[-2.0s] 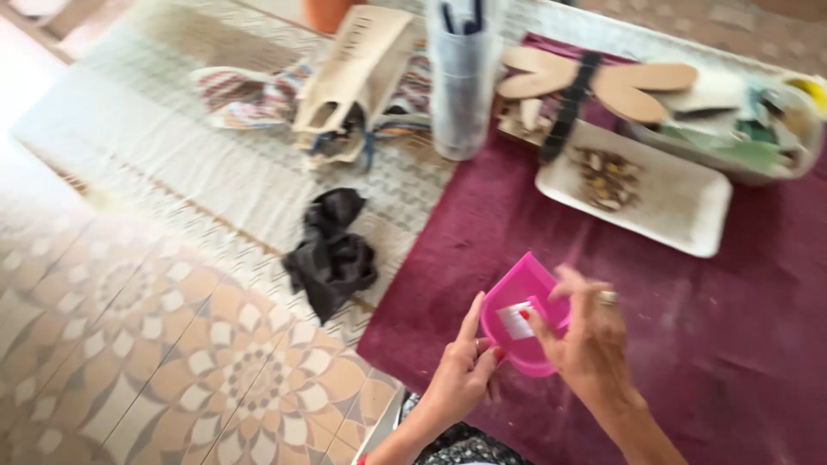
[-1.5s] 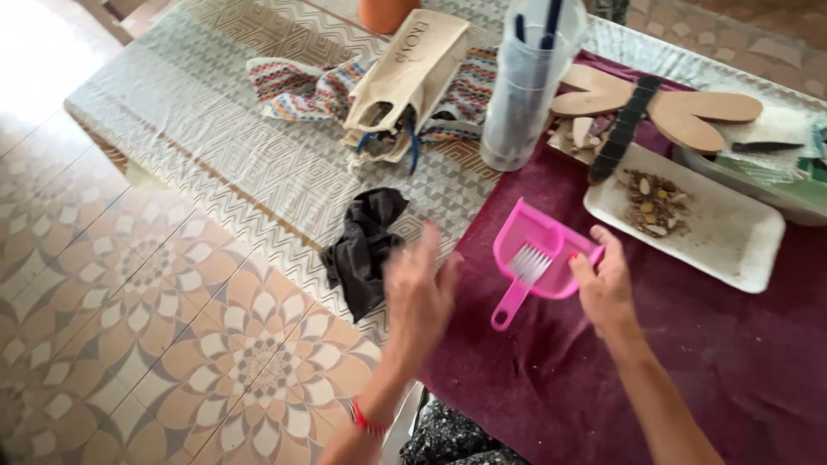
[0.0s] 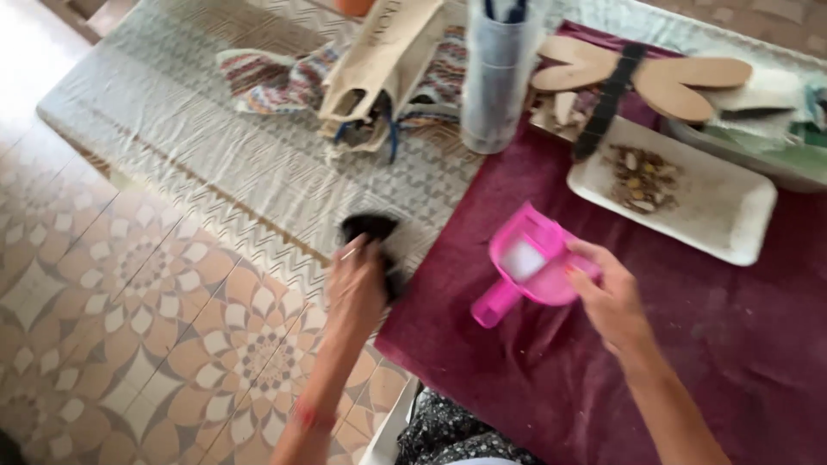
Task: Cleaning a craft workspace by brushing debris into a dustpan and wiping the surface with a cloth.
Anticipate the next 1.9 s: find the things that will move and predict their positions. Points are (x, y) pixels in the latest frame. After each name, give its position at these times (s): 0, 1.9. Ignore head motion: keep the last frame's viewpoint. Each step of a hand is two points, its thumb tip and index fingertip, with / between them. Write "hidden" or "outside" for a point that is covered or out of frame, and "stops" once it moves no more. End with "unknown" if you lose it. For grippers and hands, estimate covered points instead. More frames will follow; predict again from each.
pink dustpan: (536, 261) (445, 201)
small pink brush: (523, 254) (431, 194)
black cloth: (372, 248) (788, 303)
left hand: (373, 269)/(377, 241) (475, 308)/(463, 279)
right hand: (566, 273)/(564, 244) (797, 323)/(789, 296)

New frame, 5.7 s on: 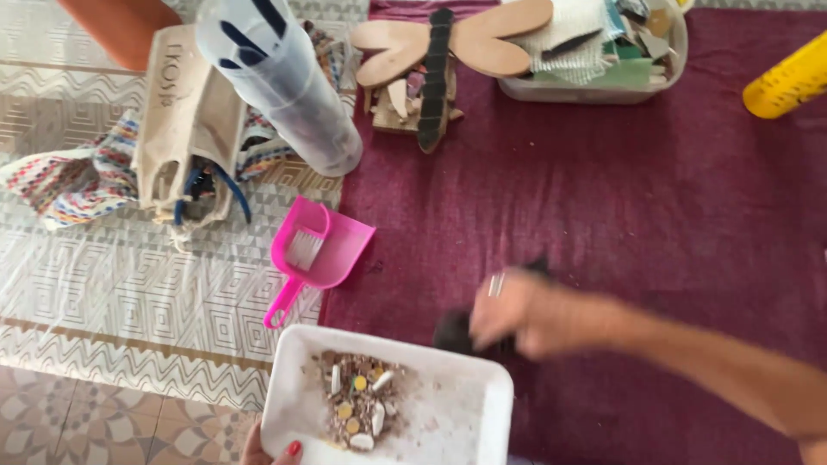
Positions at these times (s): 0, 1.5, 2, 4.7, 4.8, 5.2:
black cloth: (485, 323) (597, 237) (556, 271) (539, 273) (530, 207) (446, 413)
white foam tray: (388, 403) outside outside hidden outside outside
left hand: (296, 443)/(282, 415) outside outside unknown
right hand: (517, 333)/(473, 352) (565, 250)/(589, 212) (546, 283)/(526, 267) (554, 279)/(526, 260) (545, 211)/(517, 183) (431, 431)/(423, 448)

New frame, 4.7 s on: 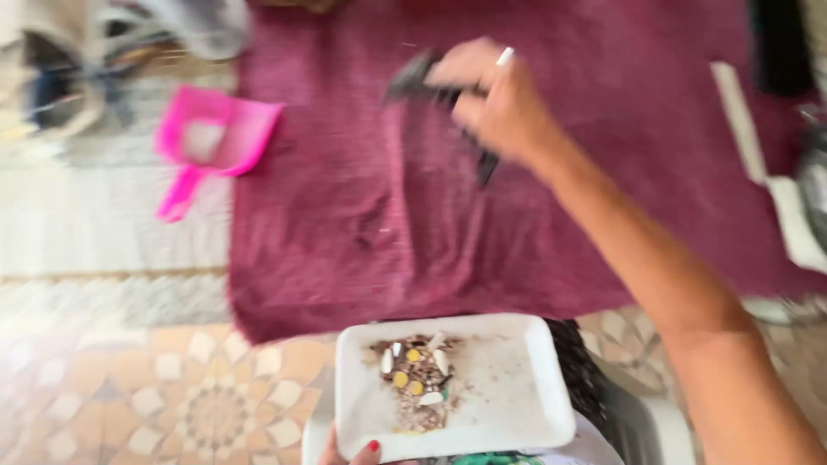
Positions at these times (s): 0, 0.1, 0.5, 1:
black cloth: (446, 97) (432, 46) (369, 257) (324, 65)
white foam tray: hidden (449, 390) (444, 387) (418, 385)
right hand: (462, 102)/(429, 81) (448, 47)/(413, 18) (354, 274)/(352, 303) (347, 65)/(321, 54)

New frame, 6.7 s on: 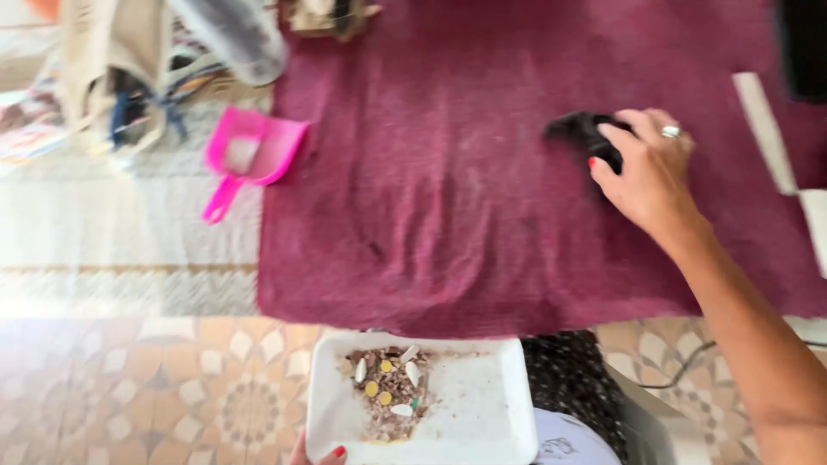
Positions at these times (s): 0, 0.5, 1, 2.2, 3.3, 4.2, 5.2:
pink dustpan: (256, 149) (256, 149) (256, 149) (247, 145) (398, 155) (401, 147) (404, 144)
black cloth: (594, 139) (578, 155) stops
white foam tray: hidden (374, 408) (427, 279) (523, 180) (530, 117) (526, 105) (524, 100)
right hand: (597, 162)/(602, 130) (495, 365)/(478, 323) (510, 276)/(498, 265) (586, 193)/(588, 172) (601, 105)/(599, 87) (595, 98)/(600, 81) (589, 97)/(612, 72)

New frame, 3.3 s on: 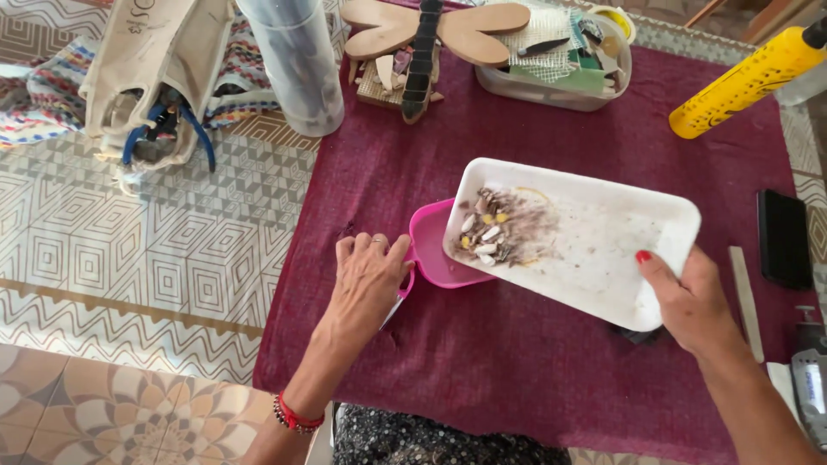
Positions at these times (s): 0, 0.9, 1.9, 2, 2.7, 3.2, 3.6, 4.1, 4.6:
pink dustpan: (442, 245) (449, 240) (454, 240) (454, 241) (456, 243) (458, 246) (460, 249) (461, 249) (465, 262)
white foam tray: (572, 243) (580, 239) (584, 239) (585, 236) (559, 227) (552, 228) (538, 232) (531, 230) (541, 204)
left hand: (412, 262)/(405, 251) (445, 274)/(429, 269) (442, 273)/(428, 268) (442, 273)/(428, 268) (440, 274)/(429, 277) (441, 276)/(430, 274) (440, 279)/(431, 276) (443, 288)/(428, 282) (470, 292)/(423, 257)
right hand: (644, 258)/(641, 237) (652, 261)/(652, 240) (653, 263)/(670, 242) (659, 260)/(674, 237) (641, 238)/(660, 200) (640, 240)/(636, 174) (621, 245)/(612, 189) (623, 271)/(603, 215) (628, 193)/(615, 144)

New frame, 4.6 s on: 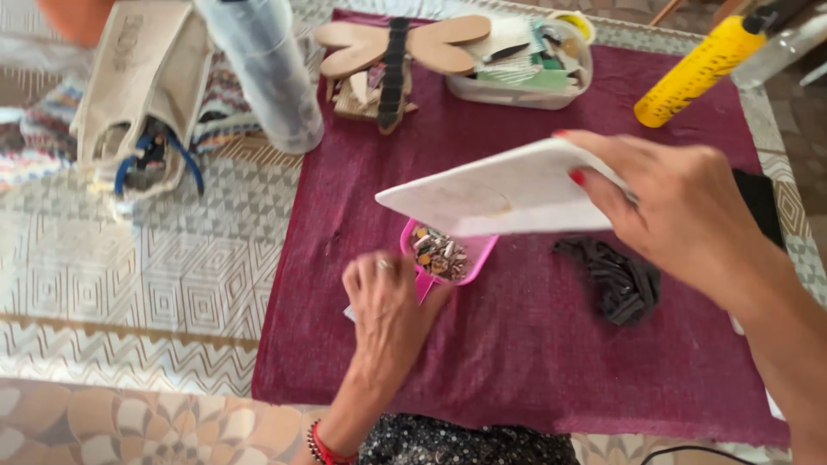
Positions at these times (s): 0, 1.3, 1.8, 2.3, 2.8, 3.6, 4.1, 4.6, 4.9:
black cloth: (618, 276) (477, 116) (511, 106) (514, 93) (473, 230) (605, 276) stops
white foam tray: (504, 194) (464, 152) (480, 174) (462, 167) (432, 127) (538, 159) (505, 169) (516, 134) (534, 121)
wooden dragonfly: (395, 54) (395, 54) (395, 54) (395, 54) (395, 54) (395, 54) (395, 54) (396, 39) (396, 23)
left hand: (454, 286)/(406, 256) (409, 147)/(416, 121) (428, 155)/(437, 137) (409, 157)/(416, 137) (372, 151)/(370, 126) (572, 116)/(591, 89) (431, 80)/(411, 55) (409, 94)/(366, 67) (398, 78)/(368, 42)
right hand: (581, 176)/(564, 133) (473, 168)/(455, 152) (506, 134)/(499, 94) (518, 133)/(509, 108) (498, 267)/(490, 243) (624, 179)/(620, 171) (582, 193)/(580, 184) (588, 158)/(591, 153) (565, 267)/(571, 225)

